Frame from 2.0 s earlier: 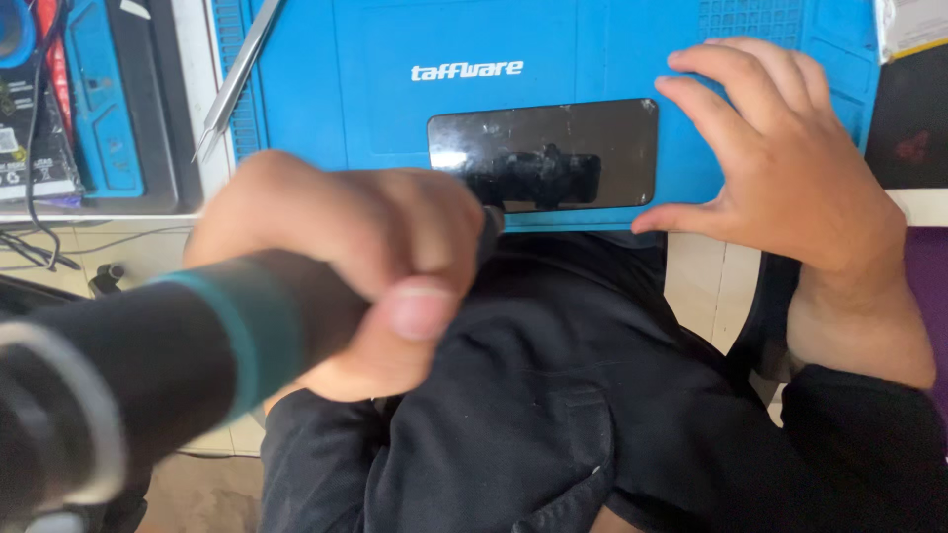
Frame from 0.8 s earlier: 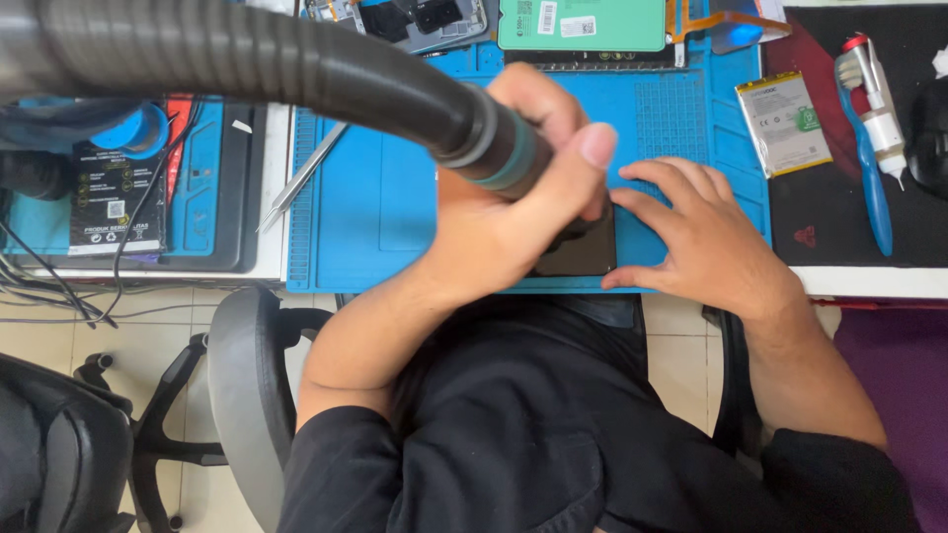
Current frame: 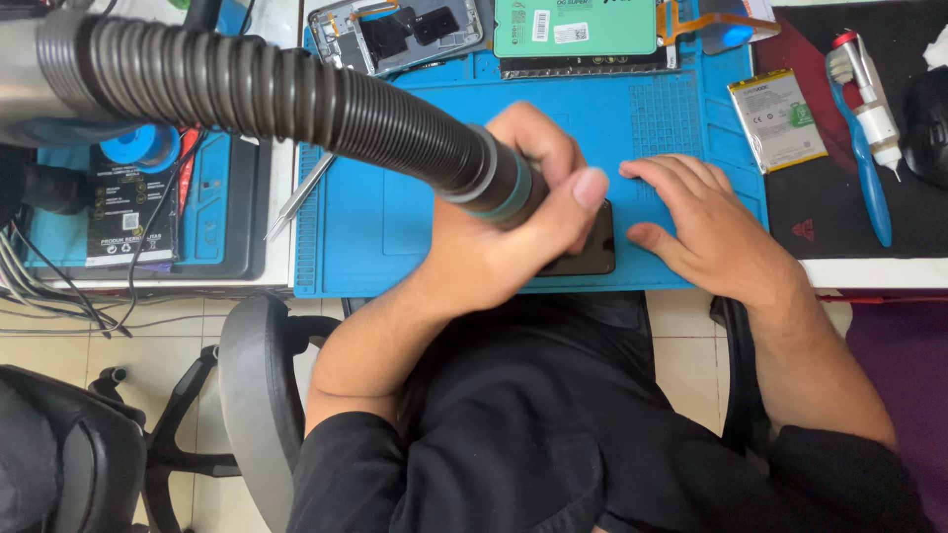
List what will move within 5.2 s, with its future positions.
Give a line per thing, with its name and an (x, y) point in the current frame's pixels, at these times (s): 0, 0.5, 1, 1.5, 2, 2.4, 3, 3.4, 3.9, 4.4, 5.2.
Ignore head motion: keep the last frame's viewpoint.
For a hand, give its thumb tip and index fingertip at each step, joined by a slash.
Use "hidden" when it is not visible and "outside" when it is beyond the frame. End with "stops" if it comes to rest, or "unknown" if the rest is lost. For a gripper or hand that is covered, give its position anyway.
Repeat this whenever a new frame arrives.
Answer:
black and teal hot air gun with hose: (527, 194) (539, 225) (513, 156) (533, 201) (530, 212) (502, 126) (528, 189) (527, 204) (523, 167) (521, 222) (487, 262)
left hand: (595, 185)/(550, 197) (608, 222)/(560, 229) (578, 133)/(538, 152) (599, 197)/(554, 206) (596, 209)/(552, 221) (568, 105)/(530, 121) (601, 182)/(553, 197) (601, 207)/(551, 218) (589, 154)/(547, 170) (585, 220)/(537, 231) (559, 270)/(510, 276)
right hand: (623, 233)/(624, 169) (636, 216)/(621, 174) stops

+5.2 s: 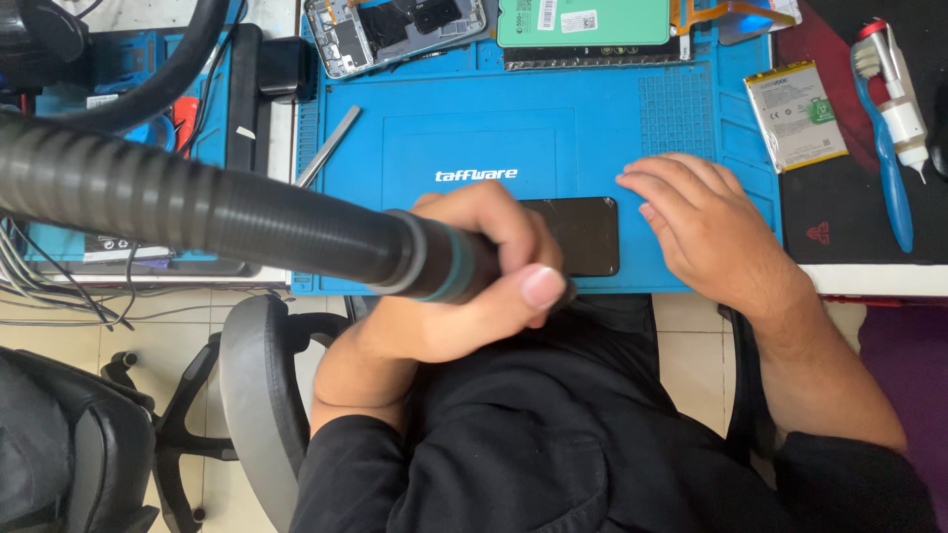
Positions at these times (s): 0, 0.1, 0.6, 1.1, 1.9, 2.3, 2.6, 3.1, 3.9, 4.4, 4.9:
black and teal hot air gun with hose: (477, 266) (442, 271) (365, 281) (470, 271) (446, 248) (465, 242) (290, 281) (386, 258) (294, 244) (506, 238) (383, 269)
left hand: (552, 277)/(501, 281) (515, 278)/(466, 286) (440, 270)/(402, 286) (545, 274)/(497, 272) (517, 241)/(474, 249) (536, 235)/(491, 243) (342, 259)/(317, 263) (454, 250)/(419, 262) (346, 220)/(322, 229) (578, 240)/(524, 241) (447, 258)/(407, 265)

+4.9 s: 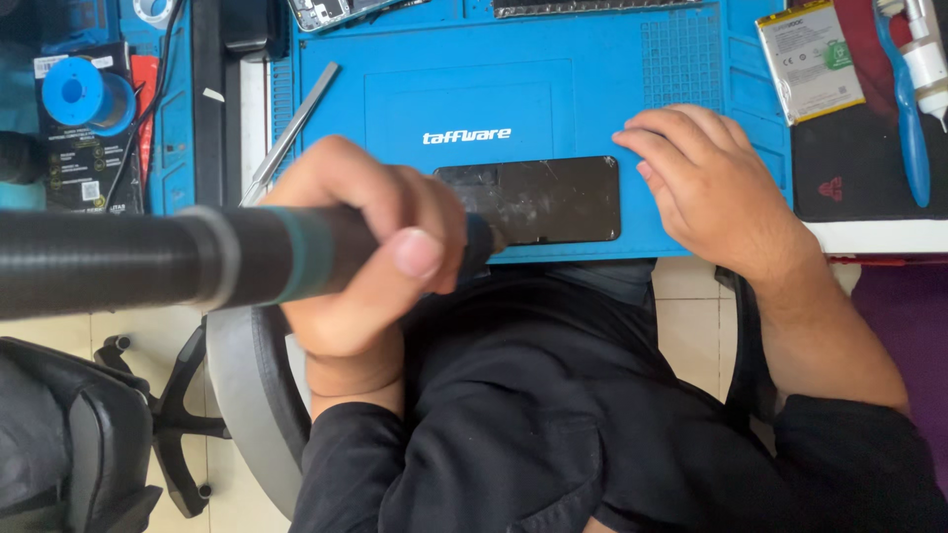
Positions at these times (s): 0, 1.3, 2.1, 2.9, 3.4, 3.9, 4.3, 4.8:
black and teal hot air gun with hose: (355, 249) (274, 246) (268, 91) (278, 140) (290, 182) (496, 160) (274, 180) (374, 133)
left hand: (428, 233)/(384, 242) (319, 237)/(294, 231) (329, 35)/(310, 73) (345, 84)/(313, 118) (308, 122)/(293, 145) (577, 132)/(522, 149) (245, 144)/(265, 161) (449, 96)/(417, 132)
right hand: (640, 174)/(621, 141) (648, 171)/(630, 150) (639, 158)/(619, 126) (641, 152)/(618, 120) unknown

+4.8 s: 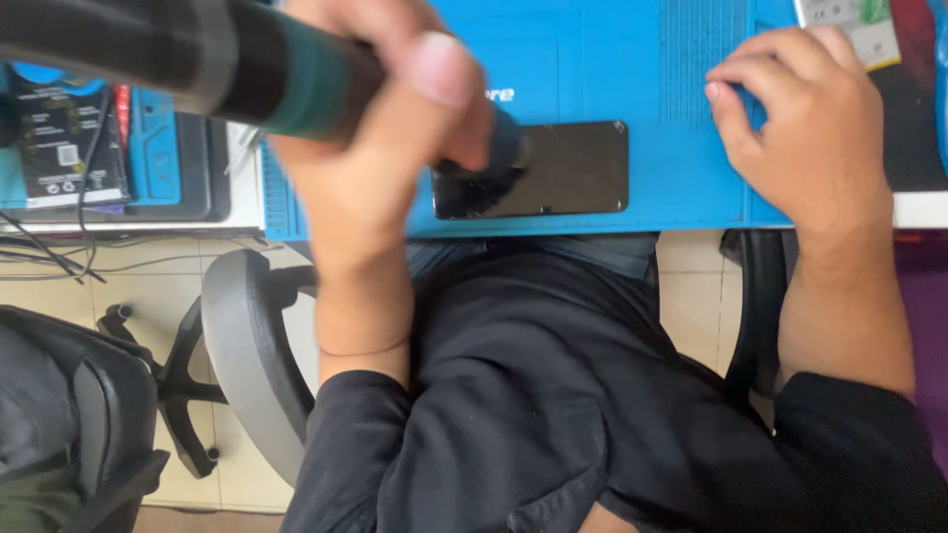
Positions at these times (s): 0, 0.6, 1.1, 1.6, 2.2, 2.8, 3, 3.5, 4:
black and teal hot air gun with hose: (370, 95) (323, 115) (308, 92) (576, 79) (282, 95) (483, 67) (551, 62) (612, 128) (501, 210)
left hand: (452, 52)/(418, 94) (404, 52)/(362, 95) (384, 30)/(350, 73) (681, 49)/(613, 87) (340, 14)/(318, 68) (583, 5)/(553, 87) (654, 16)/(619, 91) (727, 121)/(639, 153) (599, 217)/(528, 197)
right hand: (738, 105)/(734, 102) (726, 96)/(729, 95) (719, 97)/(729, 97) (717, 100)/(730, 97) (725, 100)/(730, 93) (733, 108)/(731, 99) (734, 110)/(732, 101) (741, 111)/(737, 99) (734, 105)/(731, 99)

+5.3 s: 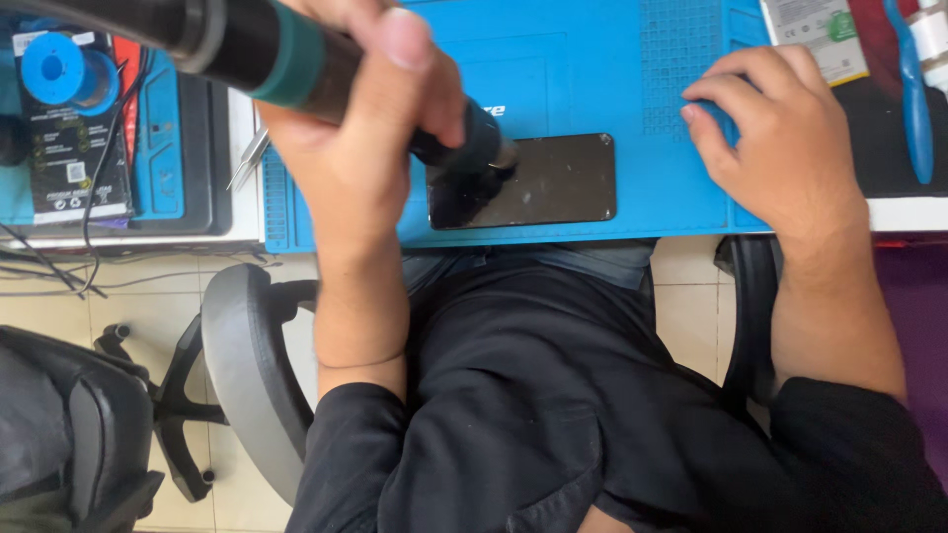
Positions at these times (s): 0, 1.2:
black and teal hot air gun with hose: (348, 81) (222, 134)
left hand: (408, 29)/(391, 59) (255, 53)/(238, 92)

